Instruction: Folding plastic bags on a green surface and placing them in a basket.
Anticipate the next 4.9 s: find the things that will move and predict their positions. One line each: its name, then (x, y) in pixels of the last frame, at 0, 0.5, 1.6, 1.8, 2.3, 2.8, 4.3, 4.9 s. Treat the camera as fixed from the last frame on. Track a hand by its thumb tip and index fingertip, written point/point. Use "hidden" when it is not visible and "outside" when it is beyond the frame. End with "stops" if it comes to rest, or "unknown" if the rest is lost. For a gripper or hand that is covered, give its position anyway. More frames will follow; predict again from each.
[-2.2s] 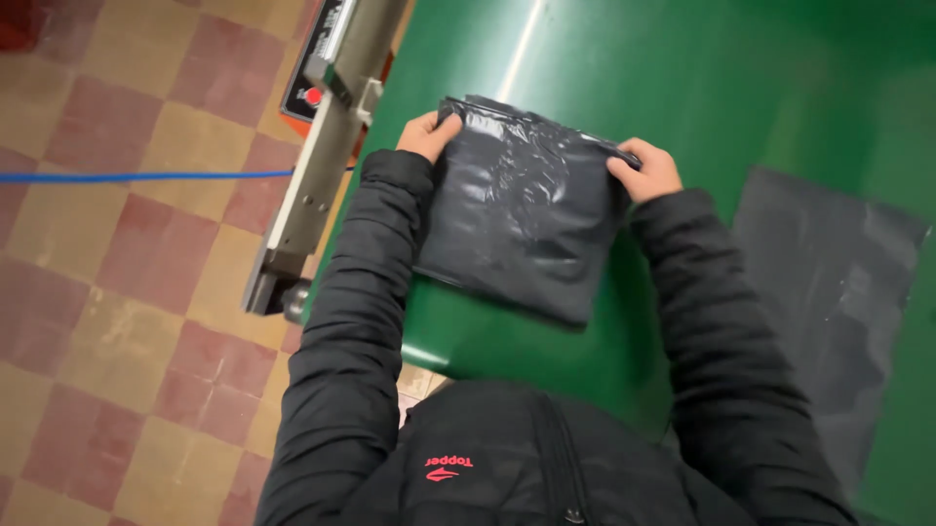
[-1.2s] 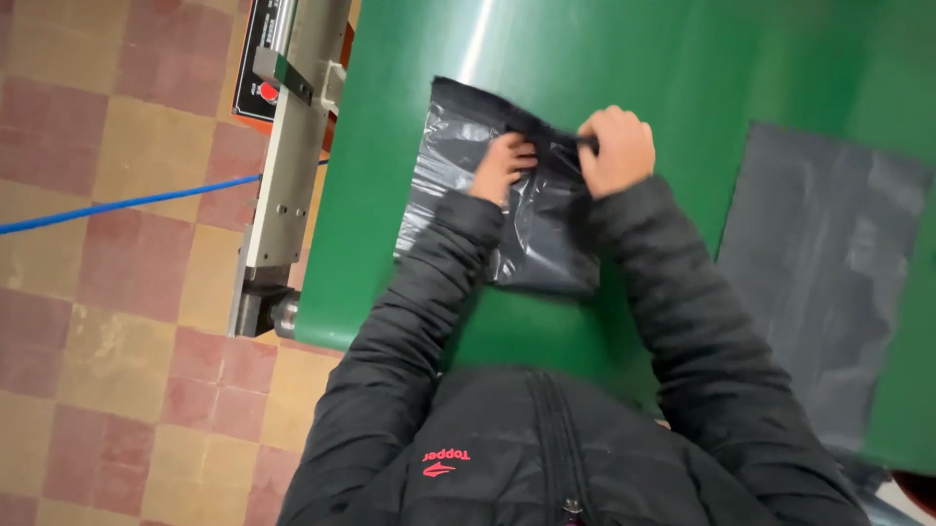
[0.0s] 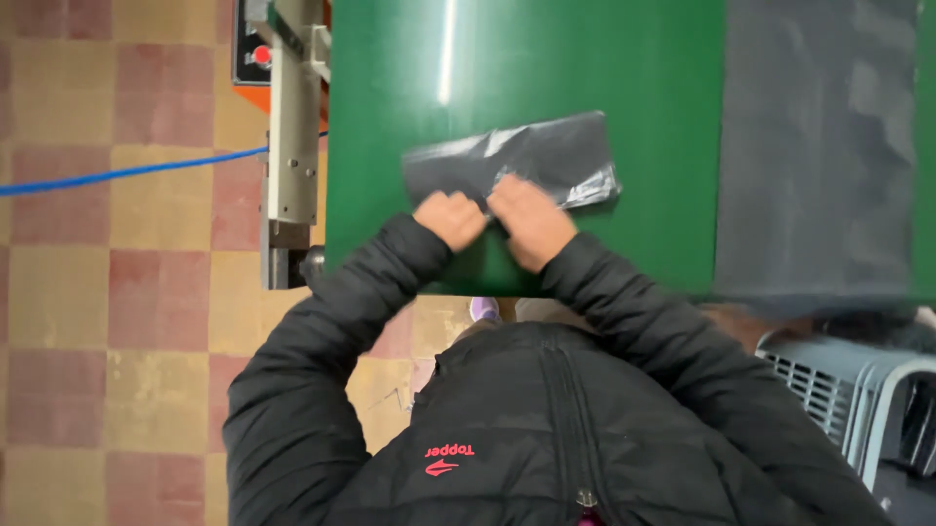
black plastic bag: (512, 164) (575, 181) (566, 207) stops
black plastic bag: (816, 139) (816, 139) (898, 187) (918, 182) (854, 165) (838, 156) outside outside
left hand: (472, 226)/(469, 225) (530, 156)/(521, 162) (797, 320)/(853, 307) (856, 320)/(906, 297) (805, 93)/(780, 96) (812, 64)/(777, 54) outside/(901, 213) outside/(932, 223)
right hand: (515, 229)/(491, 198) (592, 218)/(584, 197) (827, 341)/(825, 316) (843, 359)/(854, 347) outside (932, 91)/outside (924, 282)/(921, 268) (924, 267)/(932, 256)

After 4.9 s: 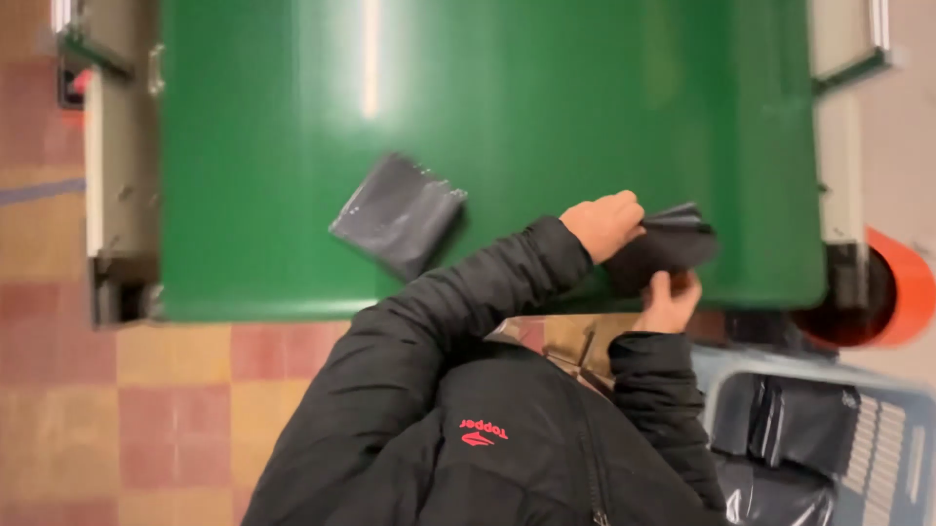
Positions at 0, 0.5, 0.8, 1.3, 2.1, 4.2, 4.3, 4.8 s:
black plastic bag: (399, 215) (409, 197) (414, 186) (439, 260) (580, 508) hidden hidden hidden
black plastic bag: (661, 245) (380, 170) (380, 175) (476, 246) (601, 505) hidden hidden hidden
black plastic bag: hidden hidden hidden hidden hidden (340, 264) (297, 246) (280, 185)
left hand: (640, 234)/(631, 220) (348, 150)/(326, 140) (355, 154)/(328, 140) (457, 242)/(472, 226) (520, 313)/(525, 304) (298, 345)/(308, 322) (233, 319)/(236, 295) (186, 135)/(172, 144)
right hand: (655, 262)/(664, 252) (397, 192)/(421, 157) (391, 192)/(420, 152) (484, 270)/(499, 221) outside unknown

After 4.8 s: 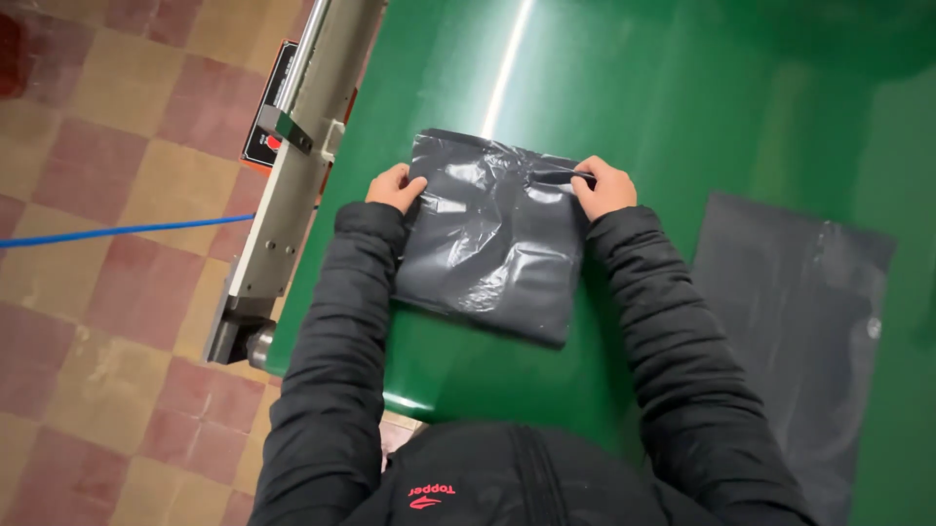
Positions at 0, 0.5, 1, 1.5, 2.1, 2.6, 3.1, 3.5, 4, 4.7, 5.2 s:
black plastic bag: (490, 237) (491, 240) (503, 239) (503, 256) (498, 261) (505, 277) (499, 277) (531, 276) (528, 315) (590, 355) (590, 355)
black plastic bag: (790, 351) (790, 351) (790, 351) (790, 351) (790, 351) (790, 351) (790, 351) (790, 351) (790, 351) (873, 463) (792, 374)
left hand: (426, 180)/(410, 183) (431, 174)/(413, 161) (477, 179)/(502, 181) (429, 214)/(432, 197) (503, 297)/(499, 254) (420, 287)/(418, 260) (433, 316)/(433, 310) (494, 260)/(487, 258) (586, 386)/(591, 349) (786, 499)/(835, 507) (741, 298)/(720, 291)
right hand: (576, 177)/(580, 170) (561, 185)/(575, 163) (562, 208)/(568, 205) (541, 311)/(543, 312) (498, 277)/(519, 240) (515, 328)/(514, 317) (461, 338)/(459, 305) (541, 310)/(536, 312) (681, 472)/(646, 457) outside (894, 387)/(911, 378)

